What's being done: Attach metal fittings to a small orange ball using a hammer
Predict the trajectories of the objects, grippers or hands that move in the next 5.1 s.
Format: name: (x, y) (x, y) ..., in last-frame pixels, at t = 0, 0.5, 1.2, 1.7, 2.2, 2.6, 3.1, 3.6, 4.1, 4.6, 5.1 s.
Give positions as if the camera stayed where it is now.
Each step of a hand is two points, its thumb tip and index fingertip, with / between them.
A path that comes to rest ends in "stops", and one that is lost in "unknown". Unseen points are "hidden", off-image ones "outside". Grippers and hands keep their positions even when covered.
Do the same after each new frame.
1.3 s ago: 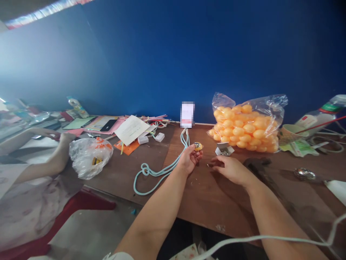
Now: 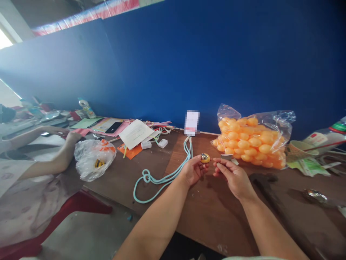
small orange ball with metal fittings: (205, 158) (210, 161) (208, 161) (208, 162) stops
left hand: (201, 156)/(206, 156) (207, 161)/(210, 155) (204, 158)/(208, 159) (204, 158)/(209, 159) (206, 160)/(210, 157) (209, 161)/(211, 159) stops

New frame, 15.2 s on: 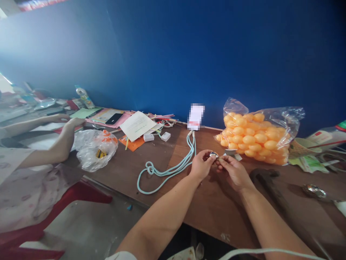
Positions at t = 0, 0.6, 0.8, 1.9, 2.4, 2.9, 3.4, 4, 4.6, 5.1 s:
claw hammer: (272, 192) (272, 192) (272, 192) (272, 192) (272, 192) (272, 192) (272, 192) (272, 192) (272, 192) (270, 184)
right hand: (219, 159)/(221, 159) (218, 160)/(220, 161) (218, 159)/(220, 161) (219, 159)/(221, 162) (221, 157)/(221, 158) (217, 159)/(220, 160) (224, 155)/(221, 157) (222, 157)/(218, 158) (222, 157)/(218, 158) (261, 178)/(269, 175)

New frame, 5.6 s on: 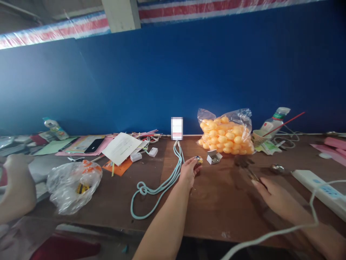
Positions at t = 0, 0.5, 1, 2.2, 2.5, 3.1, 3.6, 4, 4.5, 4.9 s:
claw hammer: (252, 173) (218, 169) (218, 169) (217, 168) (227, 168) (250, 177) (248, 162) stops
right hand: (253, 180)/(255, 186) (222, 180)/(219, 183) (223, 179)/(223, 185) (224, 178)/(225, 185) (232, 178)/(238, 186) (255, 184)/(262, 188) (224, 163)/(222, 161) (217, 152)/(216, 154) (214, 159)/(214, 160) (214, 160)/(213, 162)

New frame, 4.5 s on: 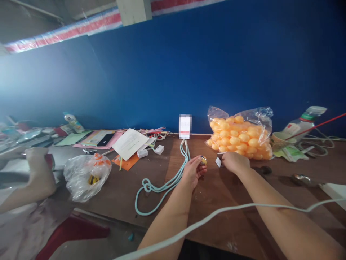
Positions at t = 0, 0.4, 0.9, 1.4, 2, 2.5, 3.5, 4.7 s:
left hand: (202, 157)/(202, 156) (201, 157)/(202, 156) (202, 158)/(202, 156) (202, 159)/(202, 157) (205, 160)/(205, 157) stops
right hand: (223, 162)/(224, 163) (223, 163)/(222, 165) (224, 161)/(224, 163) (226, 157)/(225, 156) (215, 160)/(213, 159) (213, 161)/(213, 161) (212, 163)/(212, 163) (211, 162)/(212, 165)

